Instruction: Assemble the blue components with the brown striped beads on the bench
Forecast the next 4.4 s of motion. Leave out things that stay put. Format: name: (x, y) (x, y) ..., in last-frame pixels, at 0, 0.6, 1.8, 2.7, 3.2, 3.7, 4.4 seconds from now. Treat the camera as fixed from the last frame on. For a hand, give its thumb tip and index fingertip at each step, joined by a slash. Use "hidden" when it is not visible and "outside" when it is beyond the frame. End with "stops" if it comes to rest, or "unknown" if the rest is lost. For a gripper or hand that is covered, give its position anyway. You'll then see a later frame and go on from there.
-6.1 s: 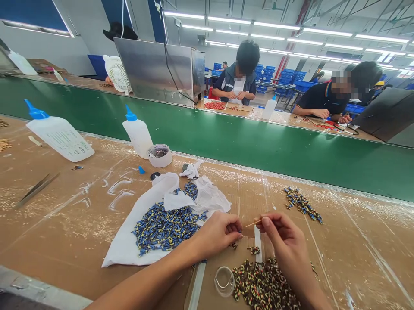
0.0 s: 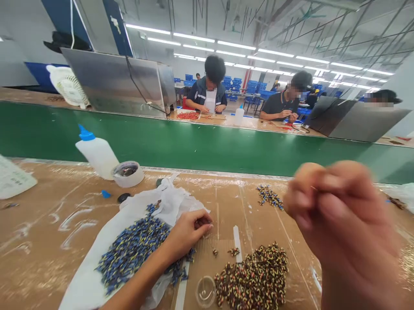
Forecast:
small blue component: hidden (212, 228) (216, 226) (218, 231) (219, 236) (219, 238) (218, 231)
brown striped bead: (215, 252) (215, 257) (228, 221) (219, 231) (221, 233) (220, 236) (221, 229)
left hand: (211, 228)/(211, 229) (211, 230)/(213, 230) (214, 229)/(219, 230) (215, 233)/(215, 241) (214, 239)/(215, 246) (214, 238)/(215, 245) (215, 236)/(216, 244)
right hand: (318, 198)/(304, 191) (220, 256)/(216, 257) (228, 224)/(230, 224) (220, 234)/(223, 235) (220, 236)/(225, 241) (222, 236)/(225, 241) (222, 231)/(222, 230)

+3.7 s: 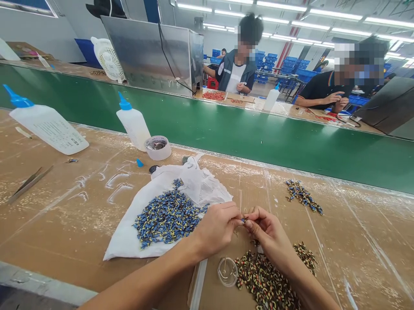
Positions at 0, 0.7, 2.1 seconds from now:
right hand: (247, 221)/(249, 226) (248, 215)/(245, 214) (245, 220)/(246, 227)

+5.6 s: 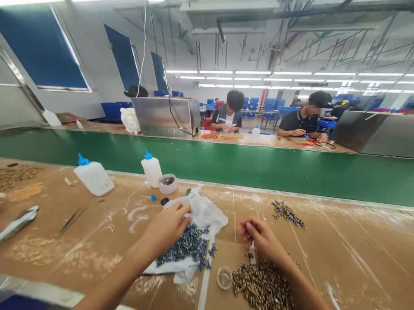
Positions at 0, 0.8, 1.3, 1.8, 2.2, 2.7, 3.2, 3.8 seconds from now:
left hand: (185, 221)/(187, 220) (204, 226)/(207, 227) (201, 218)/(201, 222) (199, 217)/(197, 220) (195, 223)/(194, 224) (198, 220)/(197, 220) (216, 229)/(218, 231) (228, 241)/(233, 240)

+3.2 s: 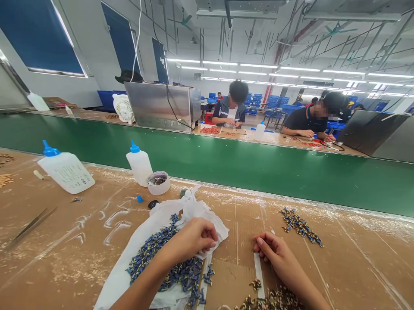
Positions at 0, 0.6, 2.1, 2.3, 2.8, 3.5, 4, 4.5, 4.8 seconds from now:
left hand: (215, 245)/(217, 247) (230, 262)/(236, 261) (231, 254)/(235, 256) (232, 253)/(235, 255) (232, 254)/(236, 255) (231, 254)/(235, 255) (232, 252)/(234, 255) (234, 250)/(235, 252) (235, 247)/(232, 246)
right hand: (257, 238)/(253, 244) (257, 240)/(254, 246) outside/(234, 283) outside/(226, 301) outside/(222, 303) outside/(211, 302) (219, 307)/(222, 294) outside/(221, 301) (220, 308)/(221, 301)

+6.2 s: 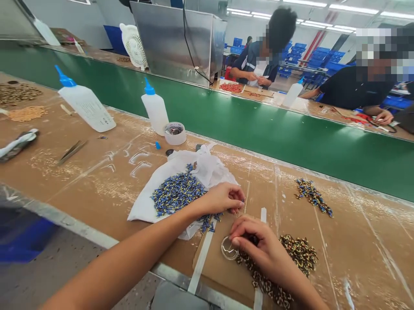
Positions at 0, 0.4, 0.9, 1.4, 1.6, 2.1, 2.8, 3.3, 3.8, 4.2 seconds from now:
thin wooden glue pick: (231, 244) (258, 212) (254, 205) (253, 206) (253, 206) (251, 208) (239, 224) (229, 239) stops
small blue component: hidden (247, 211) (247, 211) (246, 211) (247, 211) (246, 211) (246, 211) (245, 211) (245, 209) (247, 201)
brown striped bead: hidden hidden hidden hidden hidden hidden hidden (261, 227) (262, 223) (262, 205)
left hand: (245, 206)/(243, 204) (245, 212)/(247, 211) (247, 214)/(247, 212) (245, 213)/(247, 213) (245, 213)/(247, 213) (246, 215)/(247, 213) (244, 211)/(246, 211) (246, 212)/(247, 211) (246, 211)/(245, 210) (247, 203)/(247, 206)
right hand: (232, 238)/(233, 245) (267, 210)/(264, 210) (265, 206)/(263, 205) (262, 208)/(260, 207) (260, 207)/(259, 207) (260, 209)/(258, 210) (232, 246)/(224, 245) (268, 227)/(263, 227) (264, 225)/(262, 226) (260, 206)/(261, 207)

